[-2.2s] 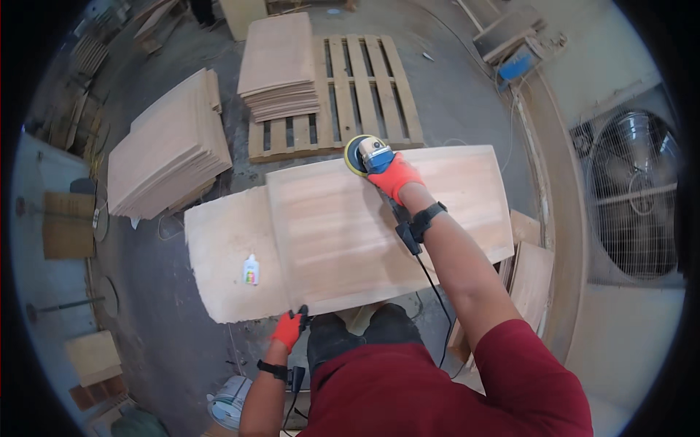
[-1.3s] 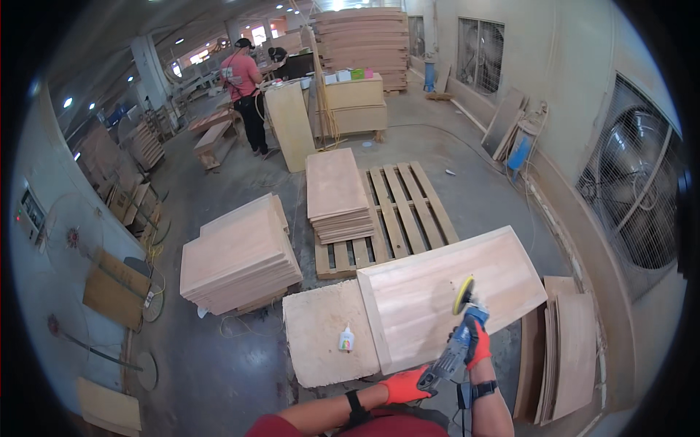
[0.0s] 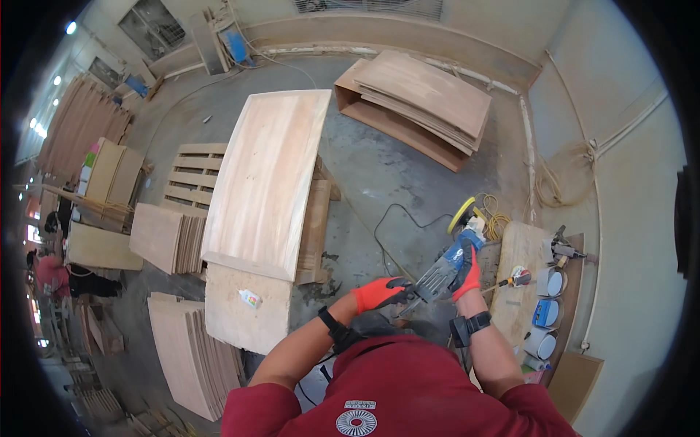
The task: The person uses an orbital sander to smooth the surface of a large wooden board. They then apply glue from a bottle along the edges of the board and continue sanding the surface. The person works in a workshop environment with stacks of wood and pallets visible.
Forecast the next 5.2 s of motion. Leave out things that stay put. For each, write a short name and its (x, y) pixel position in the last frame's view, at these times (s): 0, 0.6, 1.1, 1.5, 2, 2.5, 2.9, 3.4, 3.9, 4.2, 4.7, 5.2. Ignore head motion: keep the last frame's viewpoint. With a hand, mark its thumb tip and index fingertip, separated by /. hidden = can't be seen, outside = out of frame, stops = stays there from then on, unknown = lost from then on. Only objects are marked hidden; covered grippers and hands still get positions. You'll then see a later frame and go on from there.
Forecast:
blue electric disc sander: (456, 255) (483, 242) (520, 232) (529, 241) (523, 244) hidden hidden hidden hidden hidden (549, 282) (549, 282)
red pneumatic orbital sander: (520, 277) (520, 277) (519, 274) (515, 276) (527, 278) (536, 201) (379, 152) (306, 244) (285, 228) (318, 270) (314, 315) (381, 376)
worn pale blue sanding disc: hidden hidden hidden hidden hidden hidden (363, 162) (307, 262) (297, 247) (335, 284) (424, 418) hidden
left hand: (406, 292)/(413, 287) (430, 265)/(438, 266) (475, 246)/(470, 237) (493, 253)/(491, 238) (491, 253)/(490, 234) (427, 231)/(412, 224) (313, 288)/(305, 281) (306, 265)/(310, 259) (316, 248)/(310, 238) (360, 285)/(345, 290) (440, 410)/(432, 406) (481, 371)/(480, 362)
right hand: (466, 241)/(455, 241) (470, 246)/(462, 239) (505, 278)/(519, 281) (501, 280)/(511, 284) (512, 288)/(525, 283) (538, 201)/(539, 192) (398, 169)/(386, 131) (328, 243)/(290, 229) (288, 226)/(272, 225) (302, 274)/(304, 283) (293, 314)/(302, 323) (370, 365)/(354, 383)

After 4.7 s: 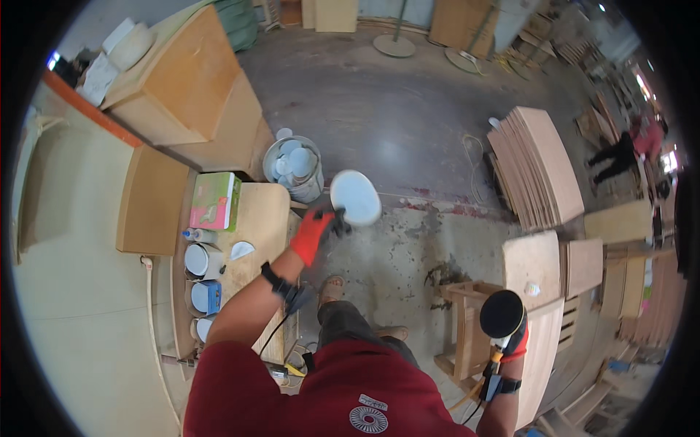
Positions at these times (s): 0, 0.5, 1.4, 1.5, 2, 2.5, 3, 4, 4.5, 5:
red pneumatic orbital sander: (503, 319) (434, 272) (394, 269) (388, 271) (393, 282) (383, 283) (344, 283) (478, 383) (514, 375) (570, 344)
fresh blue sanding disc: (201, 296) (201, 296) (198, 292) (197, 292) (198, 292) (200, 294) (183, 310) (482, 353) (515, 355) (563, 311)
left hand: (341, 214)/(346, 212) (268, 229)/(270, 239) (215, 298)/(196, 297) (215, 299)/(195, 297) (214, 304)/(196, 298) (212, 305)/(199, 298) (182, 321)/(182, 318) (465, 332)/(477, 320) (508, 340)/(501, 352) (562, 295)/(553, 305)
right hand: (516, 310)/(505, 300) (450, 282)/(461, 256) (407, 283)/(411, 251) (401, 284)/(406, 253) (404, 297)/(406, 267) (393, 299)/(396, 268) (353, 299)/(369, 262) (473, 378)/(481, 362) (500, 376)/(513, 356) (549, 350)/(566, 345)

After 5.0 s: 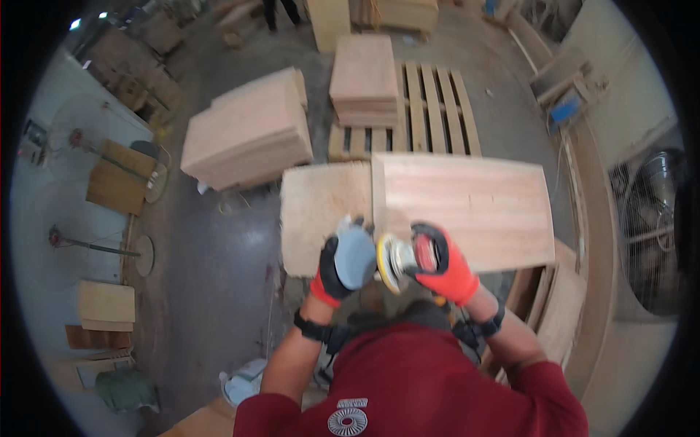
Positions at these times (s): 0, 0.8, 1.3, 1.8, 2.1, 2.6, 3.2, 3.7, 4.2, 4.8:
red pneumatic orbital sander: (407, 258) (462, 232) (522, 239) (530, 240) (531, 240) (536, 238) stops
fresh blue sanding disc: (354, 258) (444, 229) hidden hidden hidden hidden hidden hidden hidden hidden
small white glue bottle: (345, 224) (345, 224) (345, 224) (345, 224) (345, 224) (345, 224) (345, 224) (355, 228) (390, 214) (394, 188)
left hand: (337, 239)/(363, 222) (436, 205)/(456, 200) (401, 242)/(408, 242) (358, 293)/(363, 297) (358, 285)/(365, 287) (322, 294)/(332, 295) (331, 252)/(320, 242) (355, 237)/(351, 230) (375, 237)/(370, 228) unknown
right hand: (412, 275)/(420, 228) (461, 256)/(477, 212) (519, 244)/(531, 225) (527, 246)/(539, 226) (529, 248)/(544, 225) (529, 244)/(546, 222) (489, 256)/(502, 228) (427, 261)/(431, 239) (396, 221)/(391, 214) (400, 204)/(402, 195)

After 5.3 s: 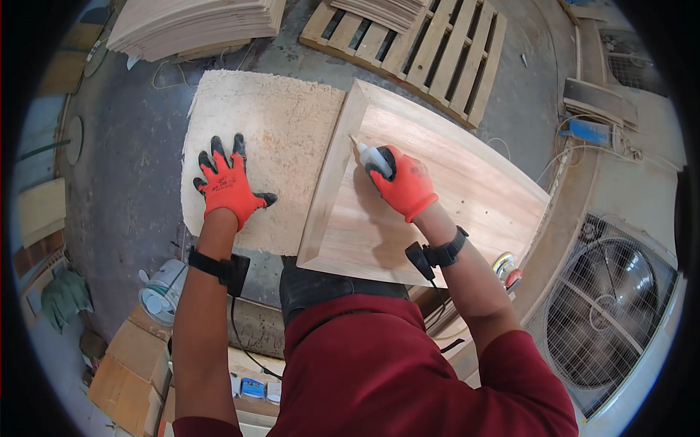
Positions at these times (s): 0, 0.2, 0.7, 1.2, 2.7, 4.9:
small white glue bottle: (373, 160) (373, 158) (367, 158) (388, 136) (380, 119) (389, 133)
right hand: (371, 173)/(378, 159) (371, 172)/(378, 158) (366, 172)/(374, 158) (386, 149)/(394, 138) (376, 129)/(386, 117) (384, 145)/(391, 136)

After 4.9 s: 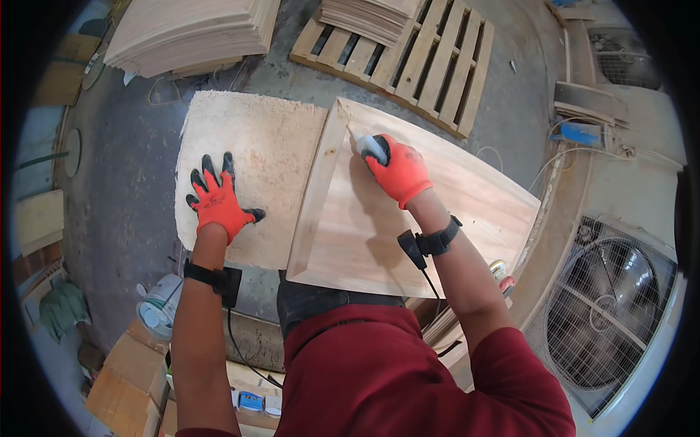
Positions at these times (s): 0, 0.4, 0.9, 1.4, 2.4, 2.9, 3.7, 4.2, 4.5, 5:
small white glue bottle: (371, 147) (361, 174) (351, 208) (343, 238) (329, 282) (310, 290) (318, 282) (314, 289) (316, 289) (310, 284)
right hand: (367, 160)/(375, 150) (360, 187)/(366, 175) (352, 221)/(357, 205) (343, 251)/(349, 237) (326, 293)/(334, 278) (309, 302)/(317, 286) (314, 295)/(324, 279) (313, 300)/(321, 283) (315, 300)/(323, 283) (310, 297)/(318, 280)

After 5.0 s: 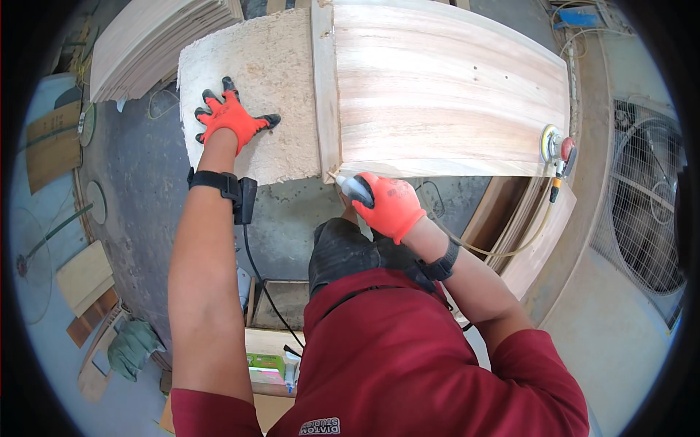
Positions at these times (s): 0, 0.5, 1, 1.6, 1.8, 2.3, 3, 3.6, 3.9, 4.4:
small white glue bottle: (353, 188) (371, 183) (398, 182) (429, 182) (442, 181) (466, 180) (449, 181) (482, 180) (493, 182) (512, 179)
right hand: (357, 202)/(362, 181) (369, 197)/(378, 181) (394, 195)/(405, 179) (425, 193)/(436, 182) (438, 190)/(448, 182) (464, 190)/(472, 183) (449, 191)/(454, 185) (481, 189)/(485, 182) (491, 188)/(495, 186) (510, 185)/(514, 181)

